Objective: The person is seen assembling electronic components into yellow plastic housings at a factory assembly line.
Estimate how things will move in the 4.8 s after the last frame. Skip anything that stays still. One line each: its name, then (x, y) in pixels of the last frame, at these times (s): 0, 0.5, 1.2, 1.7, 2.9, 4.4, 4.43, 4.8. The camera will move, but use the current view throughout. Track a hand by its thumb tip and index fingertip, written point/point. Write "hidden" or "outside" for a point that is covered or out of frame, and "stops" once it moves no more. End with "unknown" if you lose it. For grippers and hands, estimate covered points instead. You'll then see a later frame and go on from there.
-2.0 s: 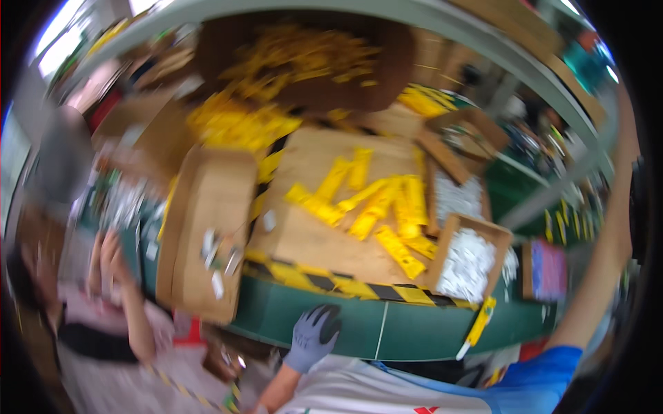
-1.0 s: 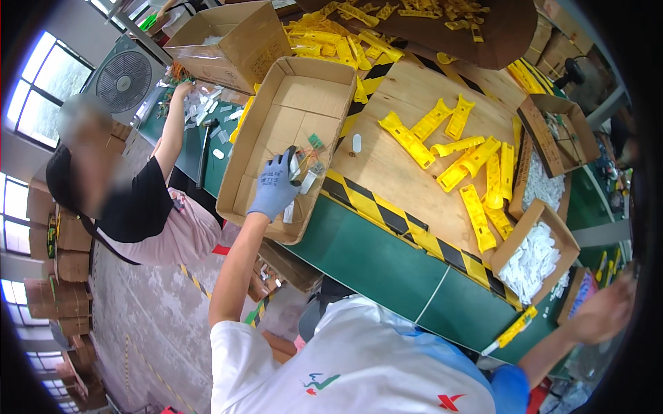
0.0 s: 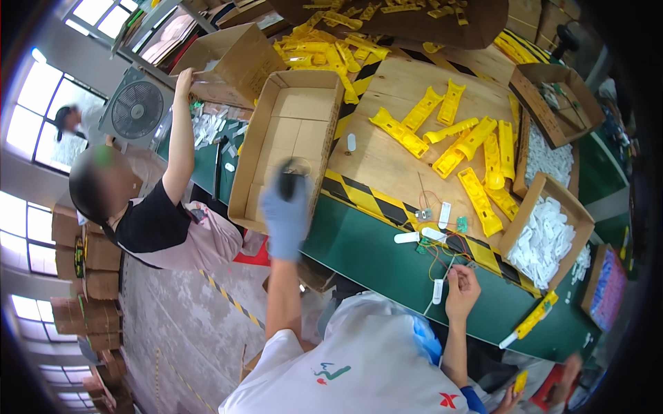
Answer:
green circuit board with wires: hidden (289, 158) (474, 249) (494, 234) (458, 253) (488, 256) (490, 252) (460, 266)
yellow plastic housing: (480, 202) (480, 202) (480, 202) (480, 202) (480, 202) (483, 213) (482, 216) (481, 211)
left hand: (319, 184)/(309, 170) (300, 175)/(293, 159) (458, 256)/(485, 222) (446, 286)/(471, 242) (445, 258)/(454, 242) (489, 207)/(490, 197) (484, 202)/(488, 201) (475, 198)/(484, 199)
right hand: (453, 270)/(454, 267) (478, 276)/(476, 271) (487, 256)/(488, 234) (496, 244)/(502, 237) (463, 266)/(465, 256) (493, 268)/(498, 261) (494, 262)/(498, 255) (467, 273)/(473, 262)

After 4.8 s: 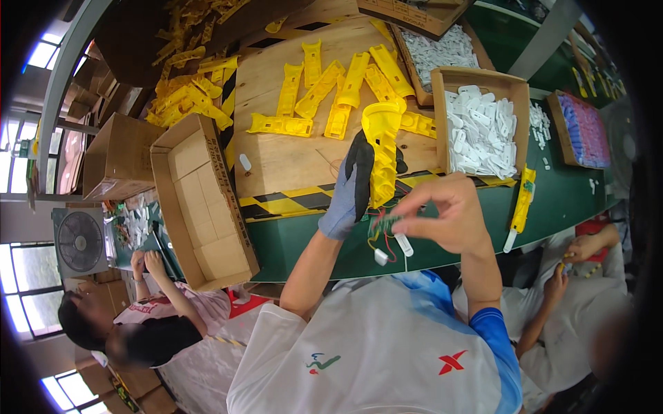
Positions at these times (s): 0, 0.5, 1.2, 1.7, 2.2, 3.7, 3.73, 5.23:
green circuit board with wires: (385, 224) (399, 168) (405, 164) (395, 171) (387, 175) (396, 180) (395, 181) (409, 160)
yellow plastic housing: (382, 151) (392, 169) (397, 180) (393, 188) (387, 193) (390, 184) (389, 186) (403, 171)
left hand: (366, 145)/(383, 136) (375, 156)/(393, 147) (386, 167)/(402, 168) (384, 175)/(396, 179) (384, 179)/(389, 180) (385, 197)/(376, 165) (386, 199)/(377, 166) (406, 171)/(403, 150)
right hand: (399, 225)/(398, 211) (407, 172)/(408, 160) (411, 169)/(414, 160) (407, 174)/(409, 168) (399, 178)/(405, 185) (420, 184)/(421, 178) (414, 188)/(415, 181) (420, 184)/(422, 156)

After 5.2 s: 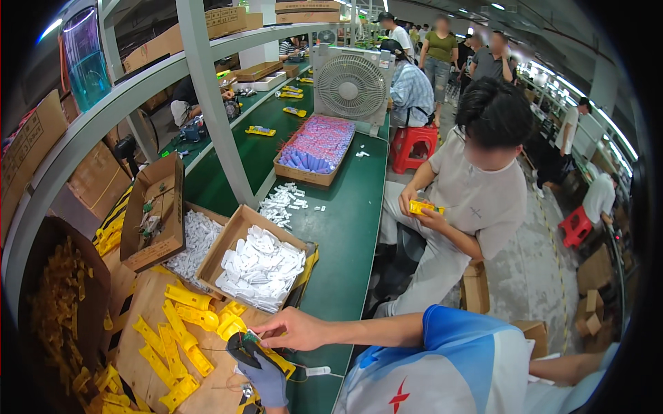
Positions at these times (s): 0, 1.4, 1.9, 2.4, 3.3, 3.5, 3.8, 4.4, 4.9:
green circuit board with wires: (250, 339) (288, 328) (327, 227) (318, 230) stops
green circuit board with wires: hidden hidden (268, 391) (268, 391) (297, 385) (287, 382) (275, 379) (273, 370) (261, 367)
yellow plastic housing: (257, 347) (289, 333) (327, 229) stops
yellow plastic housing: (197, 317) (197, 317) (197, 317) (214, 386) outside (286, 399) (269, 397) (254, 412) (251, 381)
left hand: (255, 347)/(242, 338) (309, 355)/(281, 332) (213, 333)/(202, 313) (210, 400)/(189, 401) outside (306, 391)/(286, 394) (284, 384)/(261, 385) (258, 398)/(246, 390) (267, 375)/(243, 371)
right hand: (266, 346)/(249, 332) (309, 352)/(286, 315) (333, 237)/(330, 214) (317, 362)/(311, 353) (311, 379)/(297, 372) (297, 370)/(293, 370) (291, 381)/(276, 374) (286, 373)/(280, 370) (277, 366)/(270, 361)

